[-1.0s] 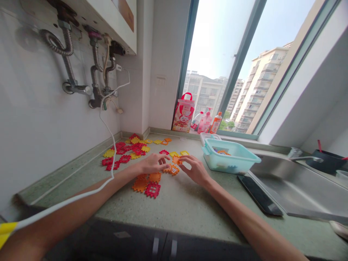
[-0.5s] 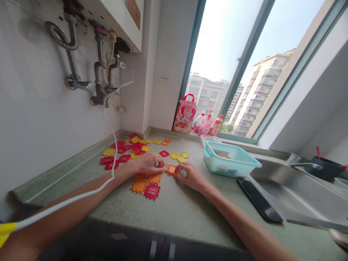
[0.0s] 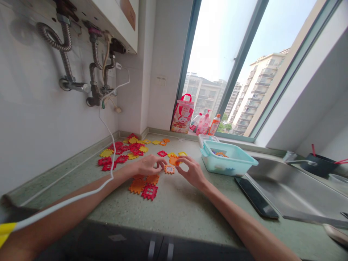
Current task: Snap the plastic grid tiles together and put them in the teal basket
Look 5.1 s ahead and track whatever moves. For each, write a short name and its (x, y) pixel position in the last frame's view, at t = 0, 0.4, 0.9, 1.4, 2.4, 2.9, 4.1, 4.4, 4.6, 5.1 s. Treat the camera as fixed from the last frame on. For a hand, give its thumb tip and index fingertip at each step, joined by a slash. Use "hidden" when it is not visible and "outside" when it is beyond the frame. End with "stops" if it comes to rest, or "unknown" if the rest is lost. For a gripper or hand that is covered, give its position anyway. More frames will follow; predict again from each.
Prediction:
orange grid tile: (174, 161) (172, 169) (233, 137) hidden hidden hidden hidden hidden hidden hidden
orange grid tile: (170, 169) (168, 170) (233, 139) hidden hidden hidden hidden hidden hidden hidden
orange grid tile: (153, 179) (153, 179) (153, 179) (153, 179) (183, 171) (173, 175) (227, 138) hidden hidden hidden
orange grid tile: (137, 187) (137, 187) (137, 187) (137, 188) (170, 179) (170, 175) (224, 139) hidden hidden hidden
orange grid tile: (140, 178) (140, 178) (140, 178) (142, 176) (169, 169) (168, 166) (226, 141) hidden hidden hidden
left hand: (160, 170)/(166, 167) (155, 162)/(157, 164) (148, 161)/(145, 162) (140, 186)/(138, 176) (166, 169)/(167, 168) (165, 168)/(167, 167) (165, 157)/(165, 150) (163, 141)/(164, 139) (166, 140)/(167, 138) (171, 150)/(172, 148)
right hand: (176, 166)/(175, 164) (172, 175)/(171, 172) (232, 145)/(233, 141) (222, 146)/(220, 145) (182, 175)/(180, 172) (173, 181)/(171, 179) (224, 145)/(223, 139) (227, 146)/(228, 145) (214, 146)/(212, 144) (182, 170)/(179, 169)

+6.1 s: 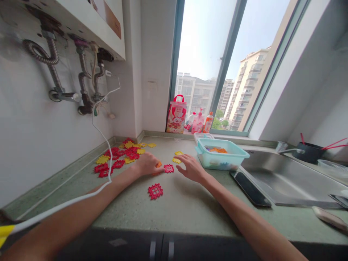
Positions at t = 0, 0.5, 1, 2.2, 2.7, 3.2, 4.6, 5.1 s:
orange grid tile: (159, 165) (160, 164) (159, 163) (172, 169) (175, 161) (169, 172) hidden hidden
left hand: (165, 170)/(154, 168) (166, 168)/(156, 166) (164, 167)/(157, 167) (161, 178)/(164, 168) (163, 177)/(164, 170) (163, 174)/(163, 165) (161, 162)/(160, 162) (161, 162)/(160, 163)

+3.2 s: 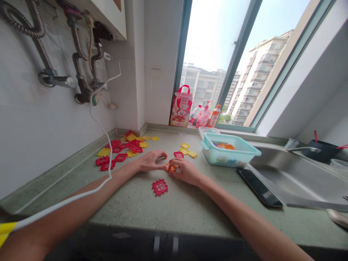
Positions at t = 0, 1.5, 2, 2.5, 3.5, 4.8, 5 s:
red window grid tile: (160, 188) (160, 188) (160, 188) (160, 188) (160, 188) (136, 179) (122, 178)
red grid tile: (179, 154) (179, 154) (179, 154) (179, 154) (179, 154) (146, 160) (135, 158)
yellow grid tile: (184, 151) (184, 151) (184, 151) (184, 151) (184, 151) (182, 152) (178, 155)
yellow grid tile: (192, 154) (192, 154) (192, 154) (192, 154) (192, 154) (187, 155) (183, 157)
yellow grid tile: (144, 144) (144, 144) (144, 144) (144, 144) (153, 147) stops
left hand: (167, 169)/(167, 159) (165, 156)/(164, 156) (165, 156)/(164, 157) (164, 157)/(164, 157) (155, 153)/(154, 148) (144, 179)/(149, 165) (132, 170)/(135, 160)

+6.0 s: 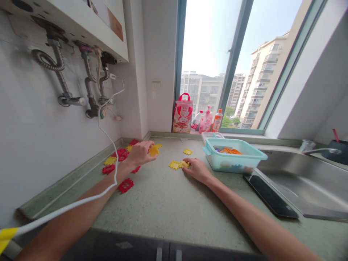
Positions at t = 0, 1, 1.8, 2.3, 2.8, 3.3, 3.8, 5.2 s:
yellow grid tile: (175, 165) (171, 171) (172, 173) (226, 132) hidden hidden hidden hidden
yellow grid tile: (184, 165) (185, 161) (175, 172) (226, 129) hidden hidden hidden hidden
yellow grid tile: (155, 154) (155, 154) (155, 154) (156, 155) (156, 156) (169, 165) (171, 166) (177, 170)
yellow grid tile: (153, 151) (171, 169) (172, 171) (225, 130) hidden hidden hidden hidden
yellow grid tile: (110, 161) (110, 161) (110, 161) (110, 161) (110, 161) (110, 161) (112, 161) (132, 152)
left hand: (156, 154)/(153, 146) (172, 176)/(172, 160) (155, 159)/(156, 156) (157, 161)/(157, 159) (157, 162)/(157, 160) (160, 162)/(158, 151) (124, 156)/(116, 155) (134, 150)/(130, 150)
right hand: (183, 168)/(182, 162) (183, 165)/(182, 159) (175, 177)/(172, 172) (223, 138)/(226, 131) (208, 144)/(207, 141) (181, 171)/(176, 165) (177, 176)/(173, 170) (180, 173)/(181, 173)

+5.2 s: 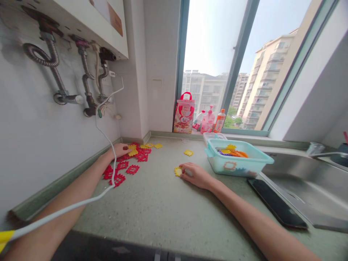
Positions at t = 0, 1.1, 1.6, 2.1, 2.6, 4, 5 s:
yellow grid tile: (189, 153) (189, 153) (189, 153) (189, 153) (189, 153) (189, 153) (176, 166)
yellow grid tile: (178, 172) (178, 179) (184, 169) (178, 172) (200, 147) hidden hidden
yellow grid tile: (132, 152) (174, 171) (180, 168) (176, 173) (199, 148) hidden hidden
yellow grid tile: (132, 147) (173, 169) (172, 168) (175, 173) (199, 150) hidden hidden
yellow grid tile: (158, 146) (158, 146) (158, 146) (158, 146) (158, 146) hidden (177, 186)
yellow grid tile: (150, 145) (150, 145) (150, 145) (150, 145) (150, 145) (154, 143) (176, 177)
red grid tile: (145, 151) (145, 151) (145, 151) (145, 151) (164, 153) (141, 151) (141, 151)
left hand: (133, 150)/(130, 150) (168, 172)/(171, 173) (169, 175)/(169, 172) (166, 163)/(172, 159) (163, 166)/(166, 160) (171, 143)/(167, 141) (172, 180)/(183, 174)
right hand: (181, 176)/(182, 176) (177, 183)/(180, 179) (184, 175)/(183, 169) (179, 177)/(178, 173) (202, 154)/(200, 150) (188, 167)/(188, 155) (185, 176)/(180, 166)

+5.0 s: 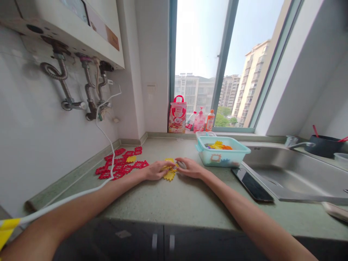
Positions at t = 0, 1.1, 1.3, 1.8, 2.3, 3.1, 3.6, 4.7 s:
yellow grid tile: (170, 161) (164, 158) (164, 158) (164, 158) (164, 158) (161, 160) (167, 162) (169, 170)
yellow grid tile: (170, 175) (168, 172) (168, 172) (177, 165) (176, 153) (167, 172) stops
yellow grid tile: (169, 168) (161, 166) (161, 166) (162, 167) (169, 175) (166, 174) (167, 174) (168, 172)
yellow grid tile: (132, 159) (134, 155) (135, 155) (160, 166) (167, 172) stops
left hand: (166, 172)/(176, 167) (135, 162)/(136, 159) (136, 159)/(137, 156) (165, 171)/(163, 168) (169, 183)/(173, 160) (161, 164)/(160, 162) (165, 168)/(165, 154) (161, 158)/(163, 153)
right hand: (177, 169)/(174, 161) (170, 178)/(171, 173) (172, 177)/(172, 173) (178, 170)/(176, 162) (178, 159)/(176, 151) (171, 179)/(166, 173) (172, 179)/(171, 165) (173, 175)/(172, 168)

